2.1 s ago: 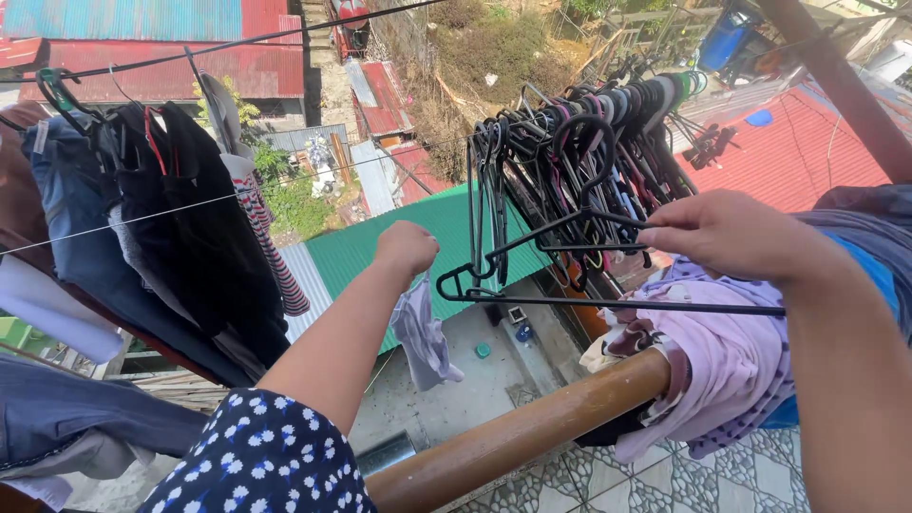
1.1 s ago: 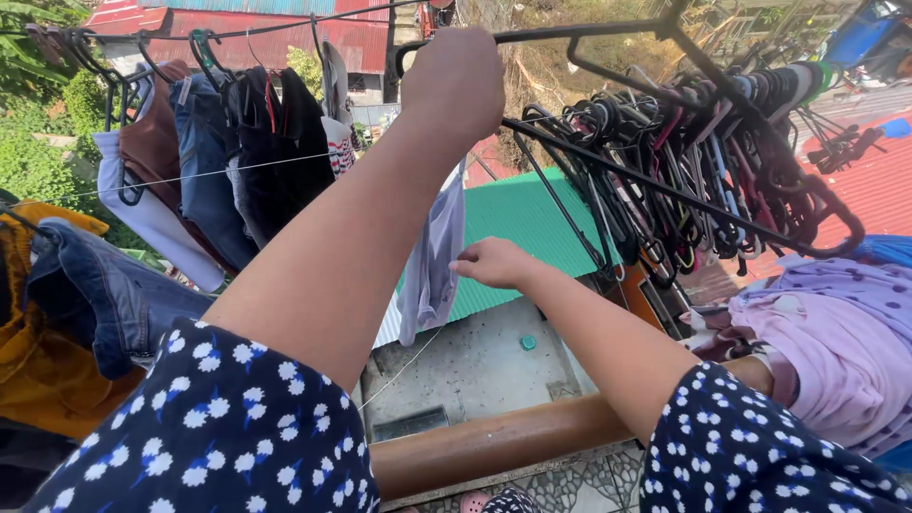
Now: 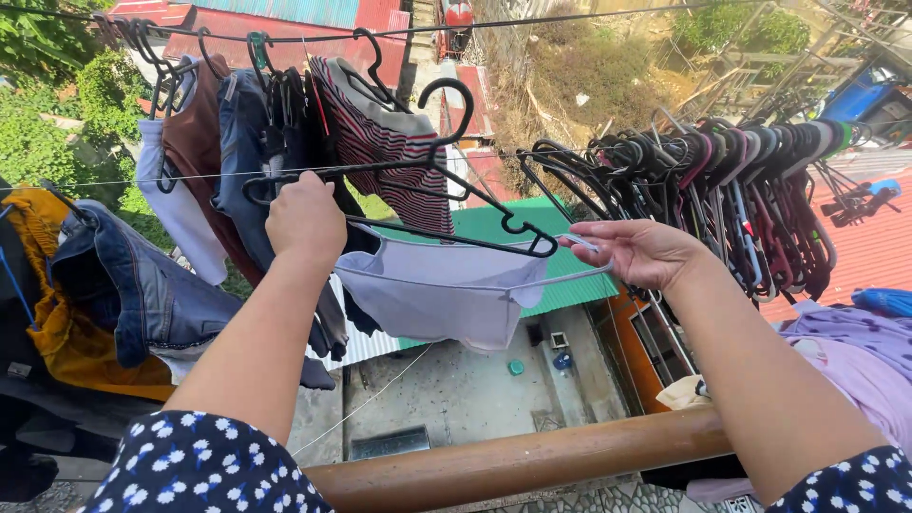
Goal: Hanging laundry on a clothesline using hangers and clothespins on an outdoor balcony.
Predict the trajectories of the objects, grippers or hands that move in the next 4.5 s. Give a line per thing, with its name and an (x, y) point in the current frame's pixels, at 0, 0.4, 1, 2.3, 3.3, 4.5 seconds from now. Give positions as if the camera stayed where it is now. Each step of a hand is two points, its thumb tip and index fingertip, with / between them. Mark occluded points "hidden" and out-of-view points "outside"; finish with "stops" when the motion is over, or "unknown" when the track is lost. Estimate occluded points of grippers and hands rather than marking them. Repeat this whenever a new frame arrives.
lavender camisole: (442, 292) (451, 277) (390, 325) (513, 314) (419, 180) (423, 211)
black plastic hanger: (420, 192) (428, 221) (331, 250) (495, 211) (425, 65) (448, 102)
left hand: (328, 185)/(311, 197) (367, 198)/(357, 211) (300, 205)/(300, 225) (478, 235)/(467, 208) (463, 184)/(461, 145) (460, 235)/(444, 213)
right hand: (594, 235)/(575, 229) (530, 246)/(525, 240) (473, 286)/(474, 266) (520, 249)/(527, 262) (460, 113)/(454, 116) (479, 226)/(483, 217)

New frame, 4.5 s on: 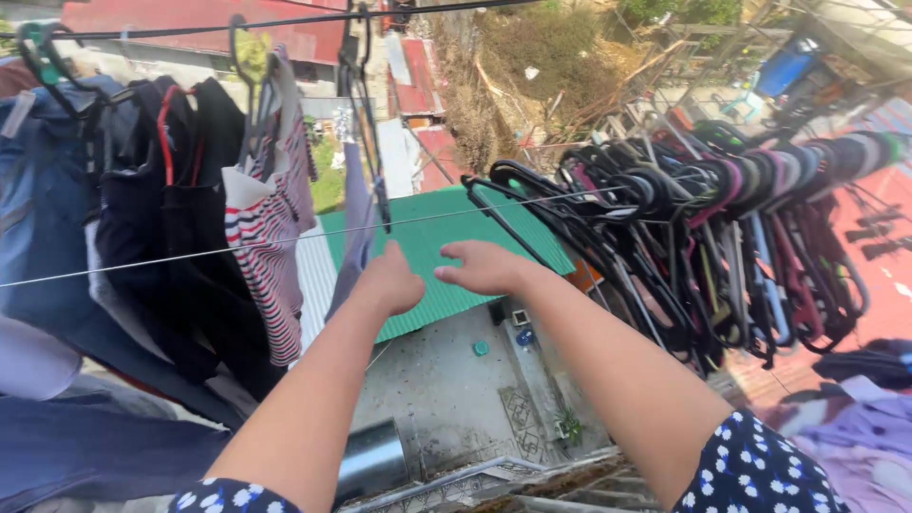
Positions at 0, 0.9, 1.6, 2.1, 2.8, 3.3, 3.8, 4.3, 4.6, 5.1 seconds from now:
pink long-sleeved shirt: (855, 477) outside outside outside (596, 318) (537, 354) (548, 409) (500, 407) (496, 386) (479, 379)
black plastic hanger: hidden hidden hidden hidden hidden hidden hidden hidden (559, 271) (569, 287)
left hand: (413, 280)/(391, 250) (712, 407)/(705, 401) (815, 434)/(785, 406) unknown
right hand: (437, 272)/(440, 253) (844, 396)/(851, 389) (837, 432)/(828, 398) outside (655, 252)/(657, 216) (648, 267)/(658, 249) (598, 390)/(601, 394) (573, 281)/(568, 278) (536, 277)/(538, 270) (583, 277)/(587, 271)

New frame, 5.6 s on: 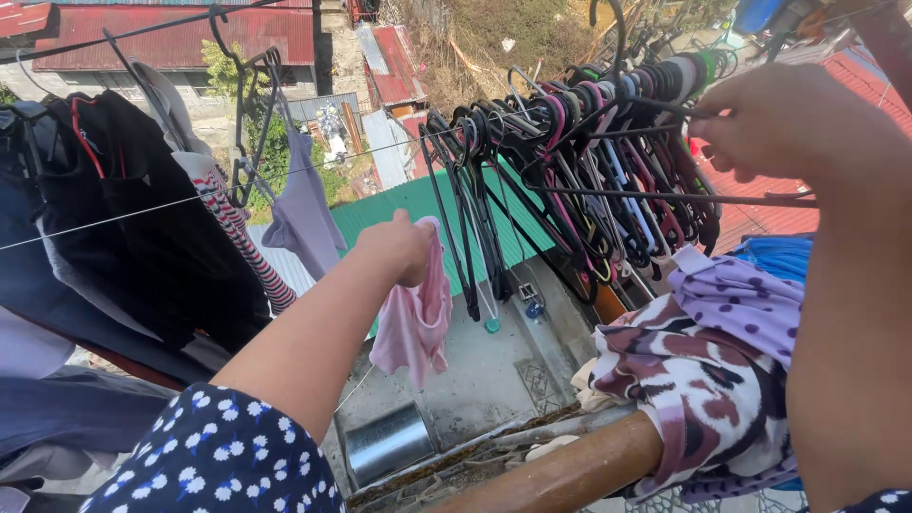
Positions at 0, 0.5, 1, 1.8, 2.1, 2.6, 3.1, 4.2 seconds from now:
pink long-sleeved shirt: (413, 313) (414, 278) (419, 267) (340, 313) (374, 326) (317, 336) (263, 375) (251, 350)
black plastic hanger: (627, 143) (553, 197) (470, 174) (284, 230) (311, 220) (265, 267) (162, 261) (182, 290)
left hand: (406, 268)/(429, 228) (422, 228)/(438, 201) (422, 151)/(433, 147) (238, 212)/(259, 207) (242, 302)/(209, 203) (110, 328)/(121, 306) (237, 299)/(228, 276) (108, 257)/(88, 210)
right hand: (707, 127)/(725, 166) (621, 206)/(646, 236) (519, 167)/(527, 146) (410, 255)/(385, 180) (443, 245)/(430, 245) (377, 279)/(372, 274) (233, 304)/(256, 300) (274, 334)/(260, 325)

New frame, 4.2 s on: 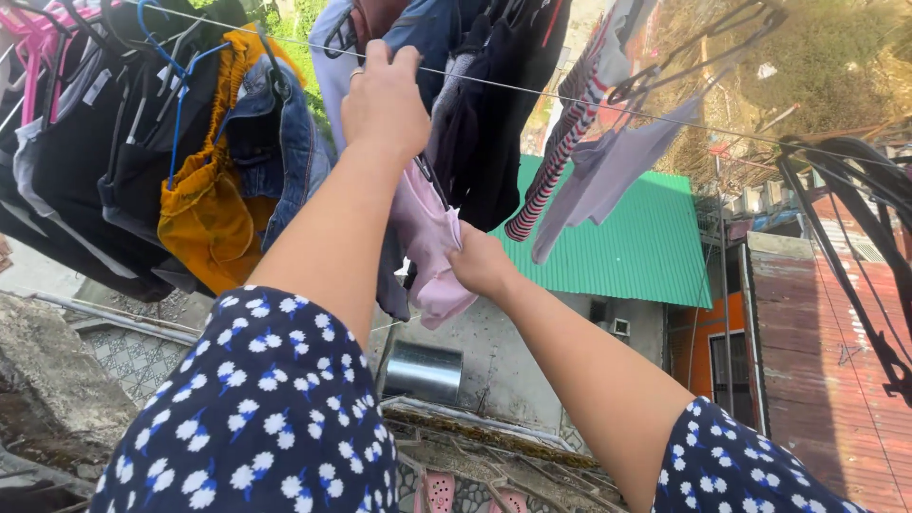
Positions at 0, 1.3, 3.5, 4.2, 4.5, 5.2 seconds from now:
pink long-sleeved shirt: (432, 249) (444, 231) stops
left hand: (403, 108)/(416, 62) (486, 82)/(493, 54) outside outside outside outside
right hand: (456, 250)/(448, 234) (609, 275)/(606, 264) outside outside outside outside

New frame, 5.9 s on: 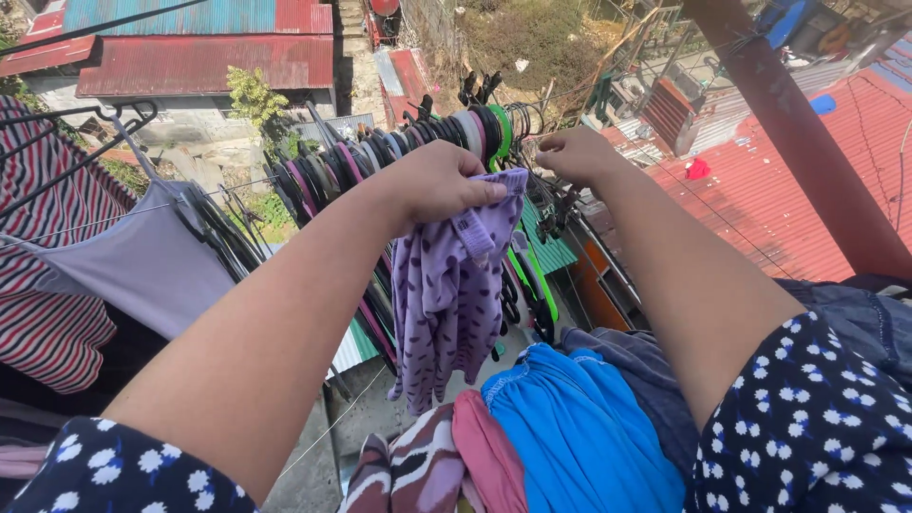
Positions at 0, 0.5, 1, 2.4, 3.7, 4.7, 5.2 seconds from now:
purple polka-dot pants: (449, 285) (450, 287) (450, 284) (452, 296) (481, 301) (491, 300) (494, 299)
metal clip hanger: (549, 178) (550, 125) (570, 113) (568, 147) (559, 154) (544, 174) (552, 172)
left hand: (496, 194)/(485, 199) (495, 199)/(488, 203) (496, 203)/(490, 207) (499, 221)/(493, 223) (536, 243)/(534, 197) (546, 241)/(550, 206) (550, 240)/(558, 189)
right hand: (536, 160)/(538, 148) (569, 108)/(564, 114) (581, 97)/(580, 108) (587, 173)/(594, 158) (580, 183)/(576, 174) (543, 196)/(546, 189) (553, 186)/(559, 190)

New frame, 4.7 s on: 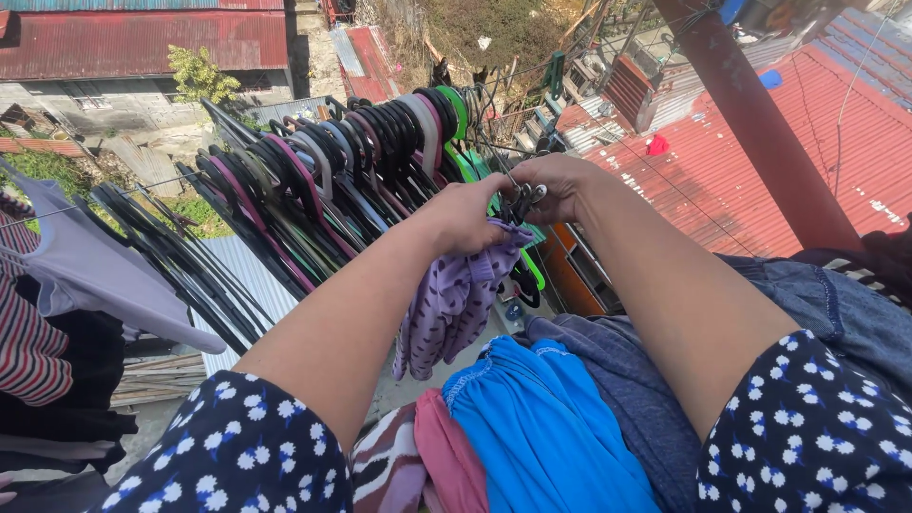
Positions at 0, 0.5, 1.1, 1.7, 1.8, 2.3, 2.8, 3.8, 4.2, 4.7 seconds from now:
purple polka-dot pants: (456, 299) (458, 298) (467, 299) (470, 293) (471, 292) (449, 300) (390, 311) (33, 508) (30, 510) (66, 512)
metal clip hanger: (506, 164) (514, 161) (521, 159) (529, 120) (530, 118) (609, 156) (353, 174) outside outside outside
left hand: (509, 235)/(512, 198) (511, 235)/(518, 180) (509, 237)/(521, 190) (523, 224)/(519, 182) (524, 222)/(517, 181) (489, 248)/(458, 192) (415, 255)/(432, 227) outside/(25, 325) (7, 384)/(17, 362) outside
right hand: (505, 187)/(509, 180) (516, 176)/(522, 179) (522, 186)/(505, 185) (556, 146)/(548, 162) (558, 150)/(548, 161) (683, 172)/(673, 201) (426, 190)/(436, 221) outside outside outside/(25, 330)

